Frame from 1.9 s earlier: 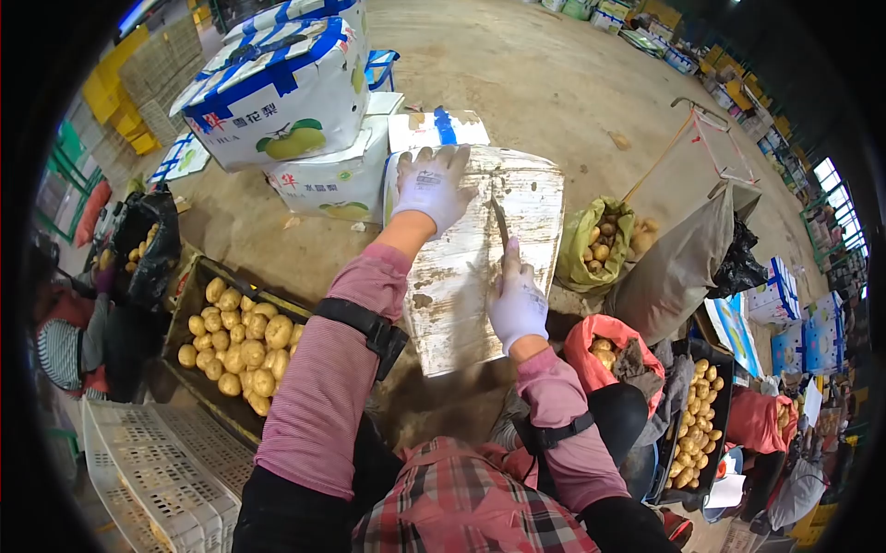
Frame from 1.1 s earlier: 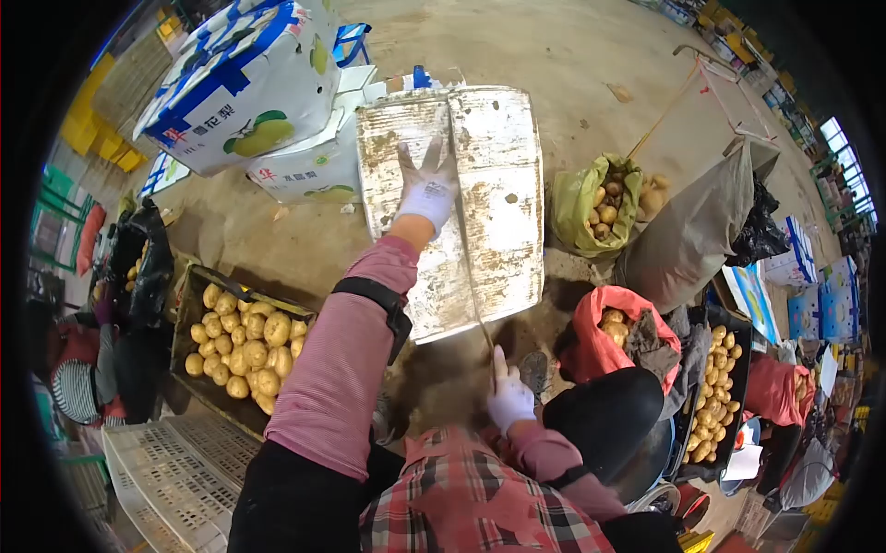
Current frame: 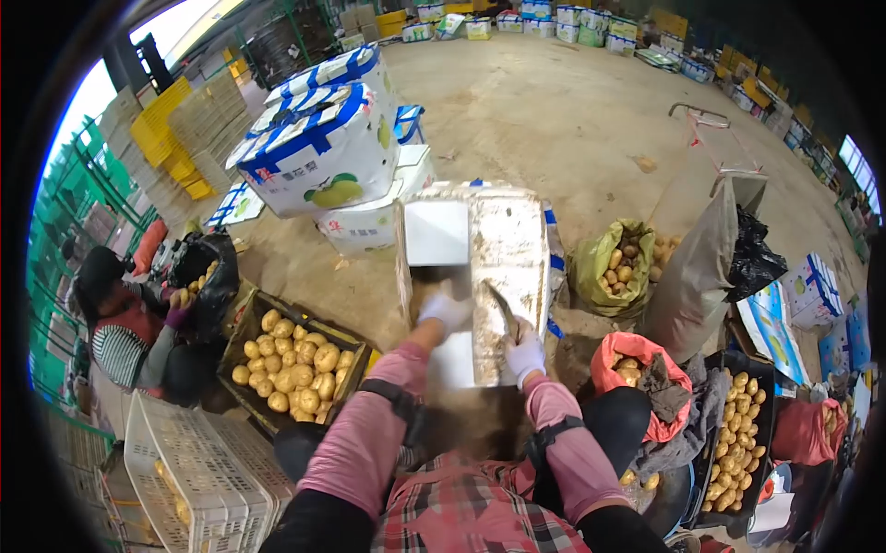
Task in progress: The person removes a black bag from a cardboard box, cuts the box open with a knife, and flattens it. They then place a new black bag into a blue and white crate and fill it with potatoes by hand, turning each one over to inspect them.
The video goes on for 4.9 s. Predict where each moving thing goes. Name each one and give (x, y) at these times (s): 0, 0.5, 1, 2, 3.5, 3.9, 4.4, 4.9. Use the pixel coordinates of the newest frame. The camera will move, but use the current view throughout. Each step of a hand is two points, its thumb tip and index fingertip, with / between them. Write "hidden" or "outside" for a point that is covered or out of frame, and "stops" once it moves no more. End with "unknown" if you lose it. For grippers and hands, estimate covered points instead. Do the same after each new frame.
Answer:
dirty white empty cardboard box: (473, 276) (491, 290) (479, 298) (471, 307) (468, 311) (429, 318) (440, 313) (447, 233)
knife: (503, 308) (551, 239) (506, 262) (549, 291) (566, 310) (538, 321) hidden hidden
left hand: (471, 298)/(458, 289) (504, 308)/(491, 300) (492, 337)/(485, 331) (483, 356)/(473, 346) (446, 275)/(454, 270) (416, 218)/(400, 203) (344, 240)/(338, 255) (339, 159)/(358, 166)
right hand: (508, 335)/(516, 316) (567, 266)/(575, 257) (522, 266)/(540, 259) (551, 294)/(576, 283) (542, 340)/(547, 331) (521, 357)/(528, 358) (505, 299)/(506, 292) (455, 305)/(455, 284)

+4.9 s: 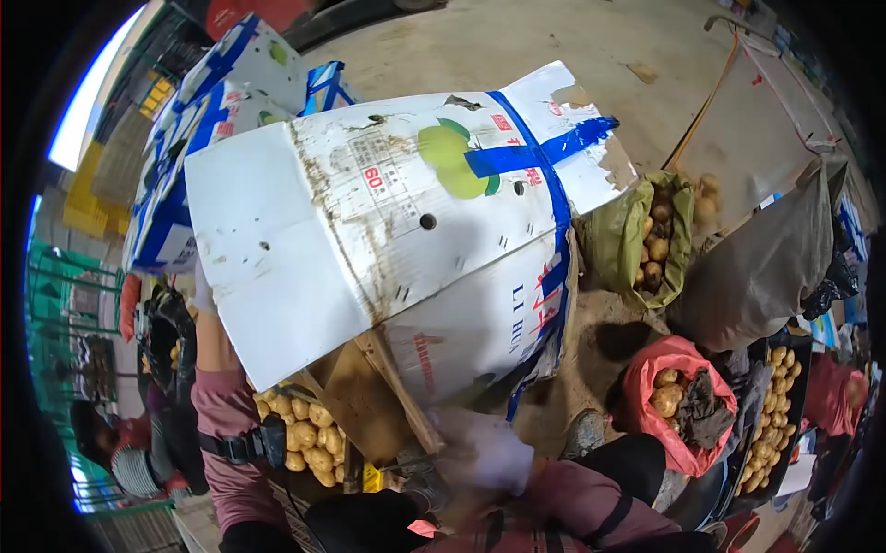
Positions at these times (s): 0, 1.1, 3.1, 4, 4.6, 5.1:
dirty white empty cardboard box: (408, 249) hidden (206, 218) stops
knife: hidden hidden (118, 114) (208, 84) (214, 96) (235, 111)
bulging blue-taped box of potatoes: (173, 194) (173, 194) (173, 194) (180, 189) (196, 198) (172, 223)
black plastic liner bag: (156, 180) (156, 180) (156, 180) (160, 182) (177, 193) (145, 229)

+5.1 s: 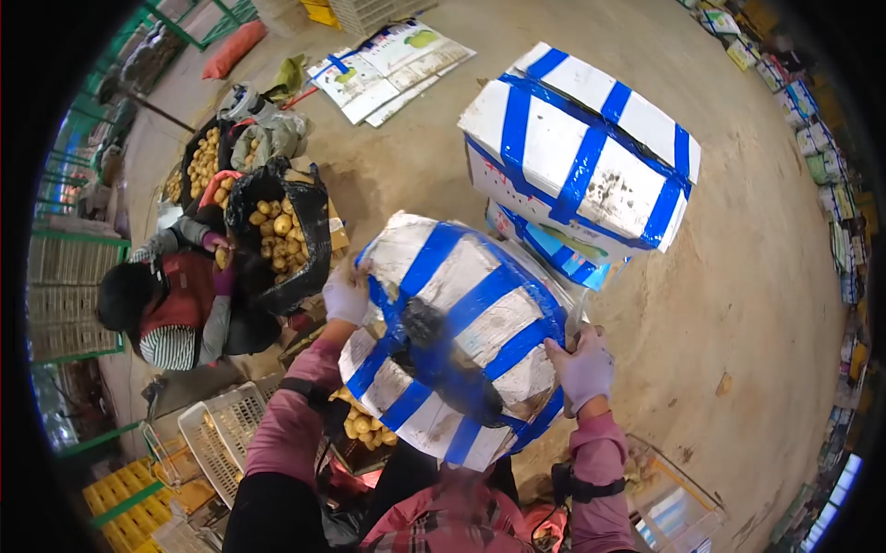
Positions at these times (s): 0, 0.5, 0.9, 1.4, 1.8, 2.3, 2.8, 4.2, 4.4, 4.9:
knife: (587, 291) (576, 313) hidden hidden hidden hidden hidden hidden (571, 406) (562, 448)
bulging blue-taped box of potatoes: (460, 339) (439, 325) (444, 319) (439, 325) (431, 318) (439, 356) (475, 448) (494, 459) (488, 456) (462, 473)
black plastic liner bag: (446, 359) (412, 356) (429, 358) (426, 381) (402, 385) (410, 417) (432, 493) (506, 444) (505, 437) (483, 452)
left hand: (366, 261)/(358, 256) (346, 278)/(340, 271) (354, 261)/(349, 256) (345, 319)/(355, 323) (348, 329)/(360, 336) (343, 342)/(360, 351) (359, 425)/(382, 421) (450, 459)/(444, 448) (439, 461)/(442, 451) (430, 451)/(426, 435)
right hand: (549, 344)/(576, 340) (566, 310)/(558, 310) (543, 284)/(549, 293) (542, 285)/(550, 299) (552, 292)/(559, 306) (569, 330)/(574, 339) (581, 396)/(587, 399) (566, 418)/(572, 411) (565, 411)/(574, 406) (555, 452)/(561, 450)

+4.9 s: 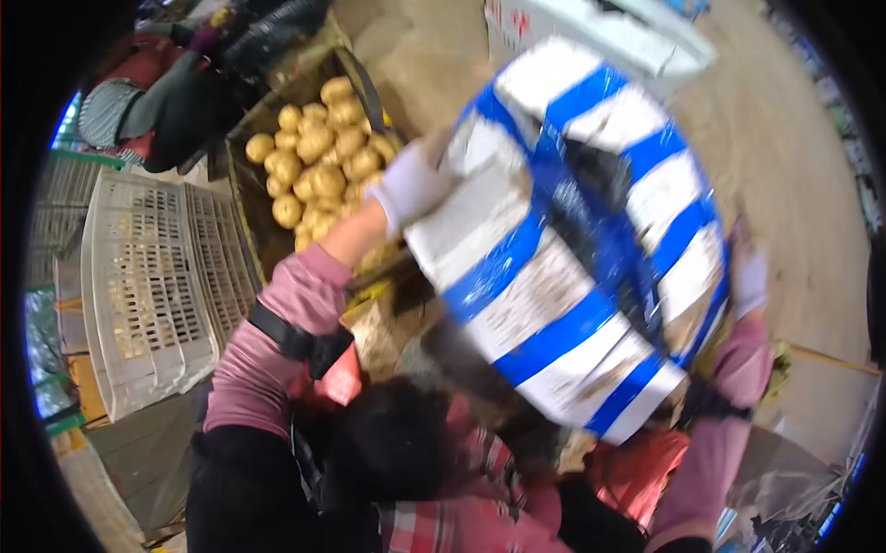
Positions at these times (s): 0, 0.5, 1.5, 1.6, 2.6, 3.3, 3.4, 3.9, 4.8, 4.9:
knife: (739, 218) (752, 286) outside outside hidden hidden hidden hidden (699, 325) (699, 320)
bulging blue-taped box of potatoes: (568, 242) (594, 241) (614, 245) (609, 243) (597, 245) (611, 255) (613, 260) (631, 283) (598, 295) (614, 284)
black plastic liner bag: (598, 221) (622, 230) (636, 249) (631, 242) (614, 229) stops
left hand: (473, 171)/(463, 131) (512, 136)/(495, 118) (560, 209)/(559, 174) (549, 200)/(552, 169) (395, 228)/(406, 207) (563, 324)/(568, 267) (554, 333)/(548, 286) (548, 441)/(554, 371) (461, 457)/(471, 424) (497, 463)/(491, 435)
right hand: (734, 220)/(729, 240) (740, 283)/(722, 302) outside outside (606, 300)/(619, 320) (677, 339)/(679, 336) (640, 311)/(643, 308) (681, 389)/(677, 377) (711, 352)/(708, 341) (689, 294)/(690, 284)

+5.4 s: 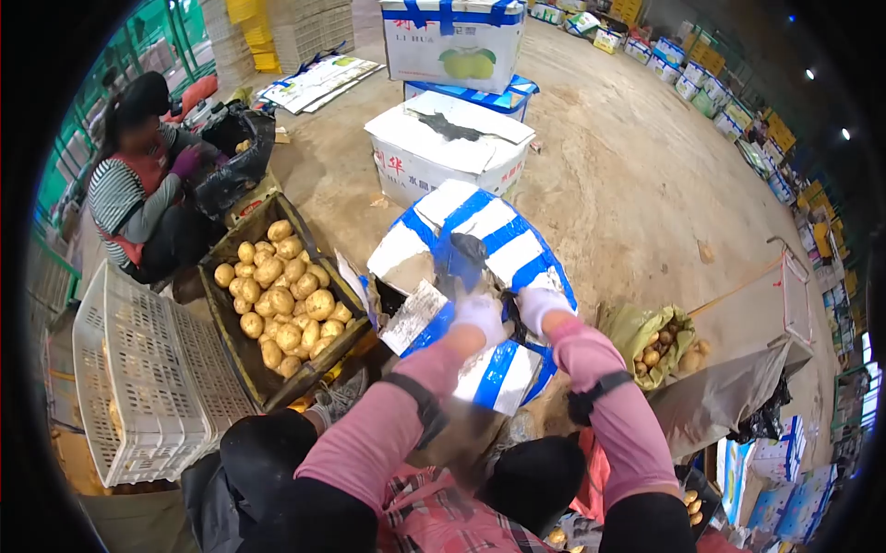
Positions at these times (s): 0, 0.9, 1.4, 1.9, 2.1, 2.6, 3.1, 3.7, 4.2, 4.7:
knife: (518, 286) (503, 260) (502, 241) (501, 222) (513, 215) (567, 284) (556, 301) (538, 328) (587, 383) hidden
black plastic liner bag: (468, 279) (460, 275) (451, 277) (448, 290) (454, 286) (475, 272) (486, 310) (429, 347) (484, 297) (485, 279)
left hand: (506, 321)/(494, 291) (504, 333)/(495, 337) (503, 341)/(497, 342) (519, 343)/(522, 333) (535, 340)/(541, 332) (533, 352)/(522, 332) (517, 388)/(505, 383) (342, 468)/(346, 471) (415, 373)/(408, 344) (491, 327)/(480, 319)
right hand: (521, 301)/(526, 302) (518, 263)/(525, 264) (490, 256)/(498, 257) (464, 262)/(467, 259) (473, 248)/(474, 247) (578, 287)/(582, 290) (545, 374)/(548, 386) (544, 346)/(544, 360) (580, 387)/(579, 389) (554, 330)/(578, 294)

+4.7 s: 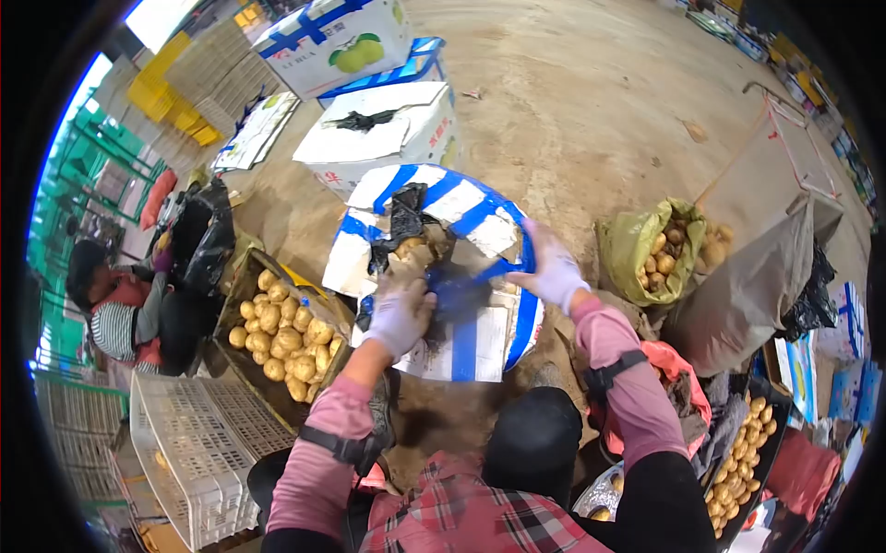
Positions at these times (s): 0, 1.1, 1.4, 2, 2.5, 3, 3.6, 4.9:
bulging blue-taped box of potatoes: (436, 274) (437, 286) (441, 287) (458, 282) (455, 278) (461, 288) (457, 277) (445, 293)
black plastic liner bag: (415, 256) (423, 295) (423, 293) (432, 297) (441, 290) (454, 298) (442, 314) (418, 275)
left hand: (433, 303)/(423, 298) (383, 340)/(366, 340) (372, 344)/(372, 345) (363, 330)/(354, 324) (469, 340)/(444, 319) (543, 377)/(531, 340) (502, 402)/(497, 391) (327, 213)/(321, 203)
right hand: (514, 278)/(528, 229) (464, 192)/(472, 178) (467, 206)/(473, 201) (507, 221)/(507, 204) (532, 229)/(544, 223) (562, 310)/(532, 268) (536, 364)/(531, 347) (465, 194)/(471, 163)

